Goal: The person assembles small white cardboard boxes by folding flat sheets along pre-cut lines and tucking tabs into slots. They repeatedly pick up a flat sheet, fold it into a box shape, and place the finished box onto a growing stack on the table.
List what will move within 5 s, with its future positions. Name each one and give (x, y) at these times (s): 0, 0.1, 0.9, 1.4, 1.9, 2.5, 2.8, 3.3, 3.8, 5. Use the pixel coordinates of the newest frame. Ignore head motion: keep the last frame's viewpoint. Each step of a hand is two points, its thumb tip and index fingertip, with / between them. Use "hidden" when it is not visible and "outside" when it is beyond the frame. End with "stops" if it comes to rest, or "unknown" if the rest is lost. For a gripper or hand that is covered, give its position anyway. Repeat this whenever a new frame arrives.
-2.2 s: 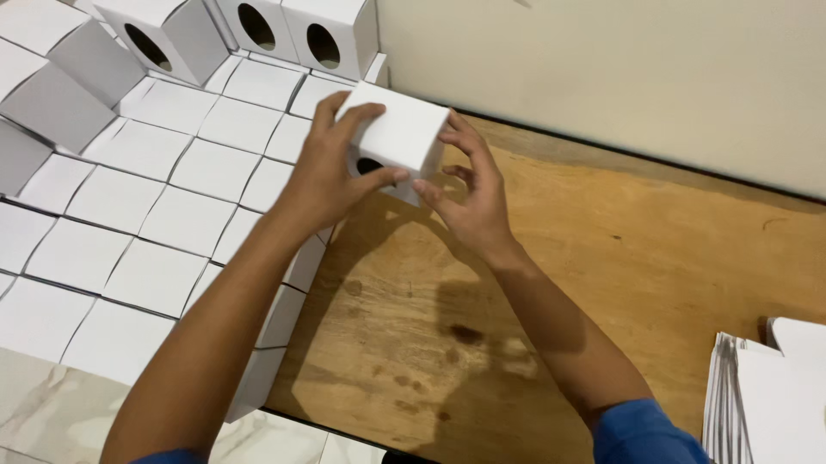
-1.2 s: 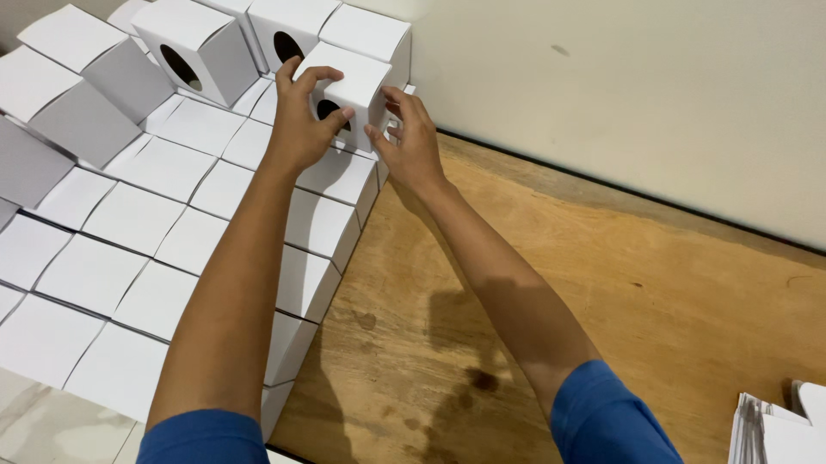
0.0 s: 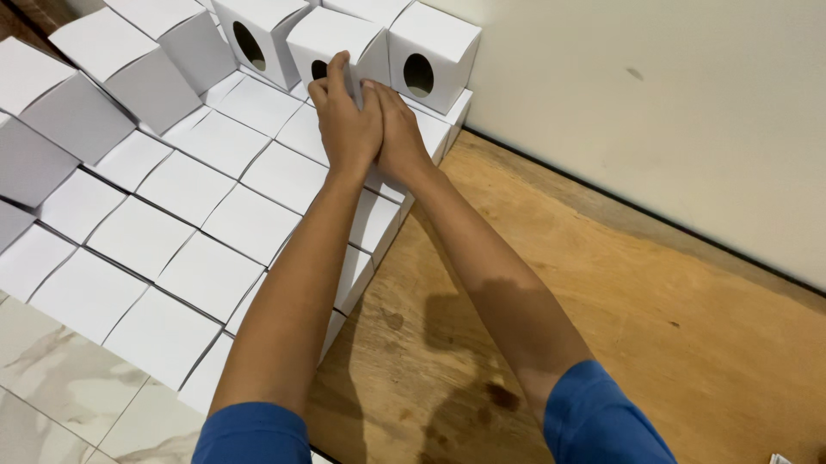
assembled white box with oval window: (336, 55) (338, 57) (327, 54) (322, 49) (325, 72) stops
white die-cut cardboard box blank with oval window: outside outside outside outside outside outside outside outside outside (723, 368)
left hand: (364, 85)/(347, 55) (366, 87)/(352, 58) (353, 67)/(329, 69) (347, 79)/(319, 77) (613, 261)/(599, 256) outside outside outside outside (818, 428)/(778, 337)
right hand: (365, 112)/(363, 82) (369, 102)/(361, 84) (352, 133)/(354, 82) (346, 134)/(351, 76) (558, 285)/(577, 244) outside outside outside outside (816, 435)/outside

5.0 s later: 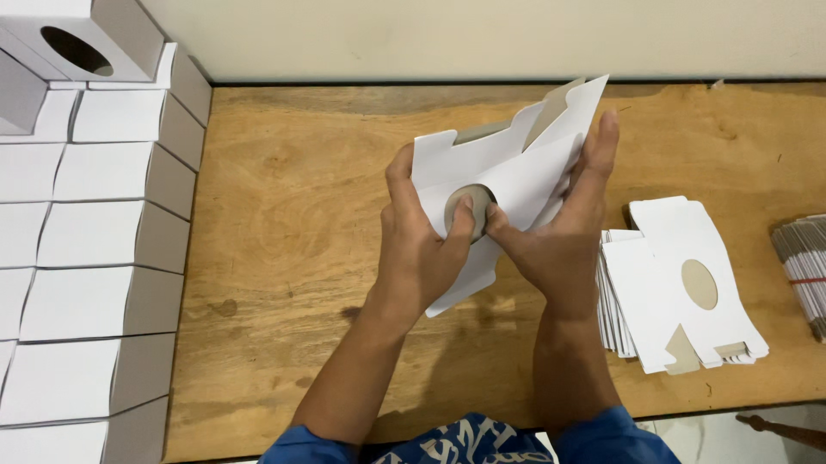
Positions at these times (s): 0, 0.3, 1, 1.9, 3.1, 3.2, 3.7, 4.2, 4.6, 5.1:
white die-cut cardboard box blank with oval window: (501, 187) (504, 203) (504, 162) (460, 227) (494, 258) (494, 260) (494, 262) (495, 255) (495, 255) (493, 242)
left hand: (464, 202)/(424, 141) (476, 209)/(453, 158) (466, 211)/(452, 153) (463, 216)/(421, 141) (498, 253)/(499, 215) (499, 254)/(500, 217) (498, 251)/(495, 213) (452, 239)/(453, 219) (446, 296)/(452, 213) (459, 253)/(436, 191)
right hand: (489, 207)/(614, 119) (510, 195)/(583, 120) (498, 181)/(533, 142) (467, 223)/(492, 142) (504, 248)/(520, 212) (519, 236)/(519, 212) (546, 270)/(533, 258) (545, 298)/(531, 285) (544, 301)/(533, 283) (521, 253)/(546, 213)

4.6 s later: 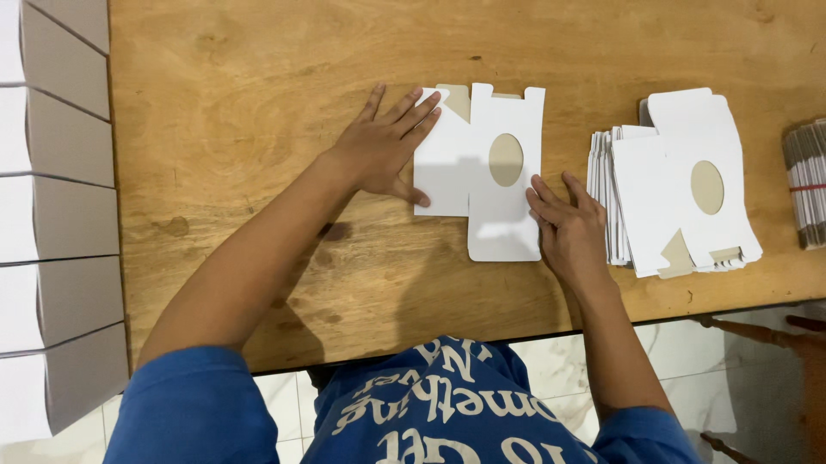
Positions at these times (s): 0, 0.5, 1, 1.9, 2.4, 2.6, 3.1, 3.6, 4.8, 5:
white die-cut cardboard box blank with oval window: (483, 165) (480, 154) (497, 80) (473, 135) (473, 153) (456, 155) (478, 71) (483, 16) outside outside
left hand: (430, 207)/(437, 110) (444, 155)/(418, 77) (479, 129)/outside (449, 129)/(367, 14) (467, 94)/(386, 37) (464, 78)/(365, 42) (478, 116)/(456, 15) (463, 82)/(427, 109) (437, 39)/outside (469, 63)/outside
right hand: (536, 212)/(526, 193) (517, 155)/(549, 106) (574, 138)/outside (537, 126)/(538, 60) (505, 86)/(498, 42) (508, 68)/(462, 54) (486, 90)/(483, 108) (492, 60)/(474, 79) (559, 68)/outside (537, 71)/outside

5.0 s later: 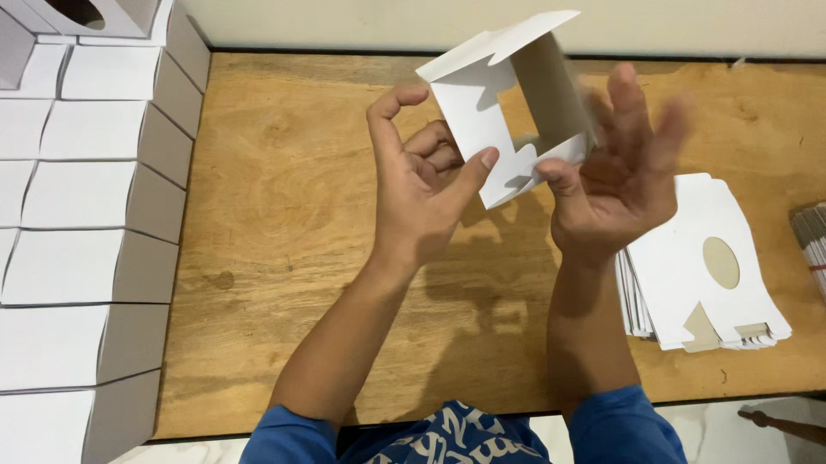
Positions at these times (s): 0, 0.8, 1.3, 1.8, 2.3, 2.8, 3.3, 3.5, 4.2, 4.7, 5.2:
white die-cut cardboard box blank with oval window: (506, 106) (517, 101) (487, 97) (519, 98) (511, 96) (557, 105) (549, 181) (536, 182) (521, 112) (563, 117) (513, 97)
left hand: (492, 153)/(428, 98) (540, 194)/(505, 170) (455, 132)/(406, 105) (515, 186)/(484, 118) (491, 158)/(500, 163) (497, 173)/(472, 129) (513, 256)/(517, 182) (511, 244)/(498, 185) (522, 187)/(464, 107) (499, 186)/(516, 154) (445, 145)/(481, 144)
right hand: (546, 160)/(683, 105) (548, 137)/(551, 139) (517, 189)/(521, 147) (542, 141)/(539, 123) (542, 142)/(543, 133) (624, 126)/(634, 85) (626, 146)/(599, 123) (623, 149)/(576, 121) (581, 193)/(630, 158) (622, 142)/(675, 102) (515, 197)/(520, 160)

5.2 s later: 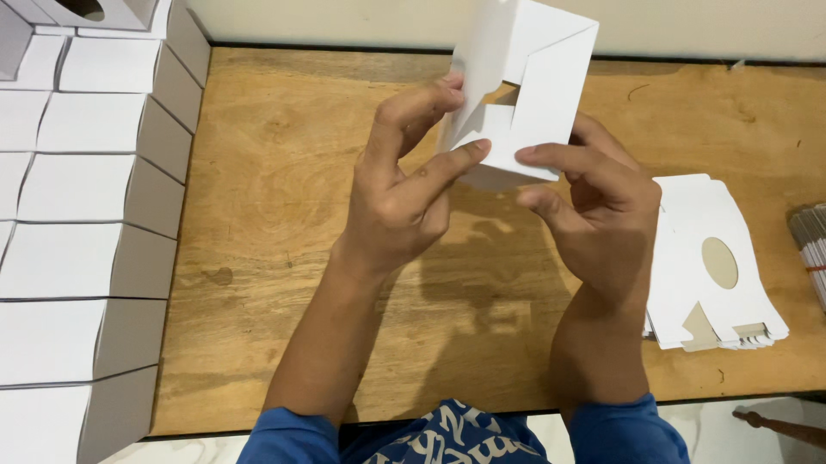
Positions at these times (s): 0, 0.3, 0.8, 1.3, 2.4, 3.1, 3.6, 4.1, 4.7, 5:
white die-cut cardboard box blank with oval window: (520, 93) (533, 90) (519, 84) (504, 200) (467, 169) (454, 220) (451, 218) (447, 221) (483, 217) (476, 216)
left hand: (450, 141)/(488, 139) (468, 143)/(497, 134) (511, 189)/(487, 102) (455, 234)/(496, 228) (478, 195)/(520, 172) (458, 274)/(453, 246) (450, 262)/(450, 255) (428, 256)/(429, 242) (463, 292)/(445, 274) (454, 282)/(432, 274)
right hand: (520, 193)/(526, 156) (529, 178)/(544, 157) (524, 220)/(548, 137) (685, 178)/(574, 161) (555, 159)/(522, 128) (467, 268)/(473, 243) (482, 245)/(474, 240) (488, 266)/(499, 213) (514, 254)/(544, 213) (508, 277)/(523, 215)

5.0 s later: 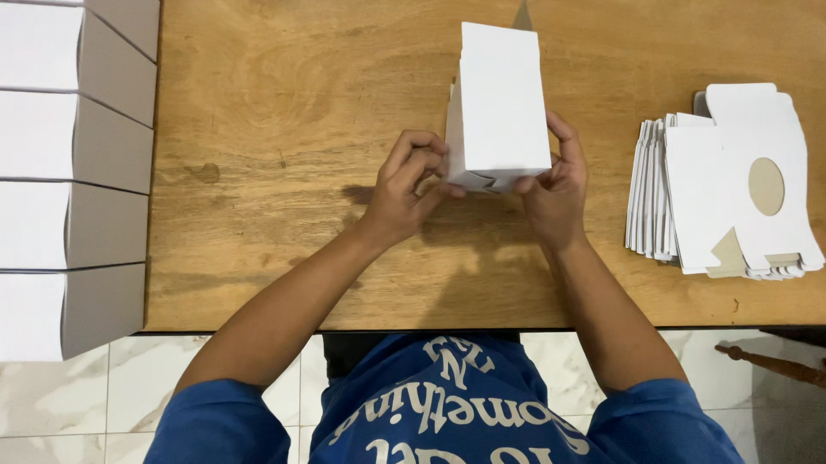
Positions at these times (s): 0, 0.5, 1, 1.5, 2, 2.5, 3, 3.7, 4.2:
white die-cut cardboard box blank with oval window: (498, 110) (500, 122) (471, 135) (496, 131) (493, 130) (482, 127) (483, 125) (461, 135) (506, 164)
left hand: (465, 188)/(441, 177) (438, 159)/(439, 147) (439, 172)/(421, 133) (453, 181)/(462, 173) (473, 196)/(471, 196) (466, 183)/(473, 170) (470, 187)/(461, 187) (486, 198)/(470, 191) (459, 212)/(465, 178)
right hand: (528, 185)/(552, 115) (488, 193)/(525, 156) (463, 218)/(469, 185) (477, 190)/(483, 153) (519, 184)/(555, 120) (539, 167)/(594, 162) (487, 186)/(492, 177) (493, 186)/(502, 157) (542, 159)/(541, 137)

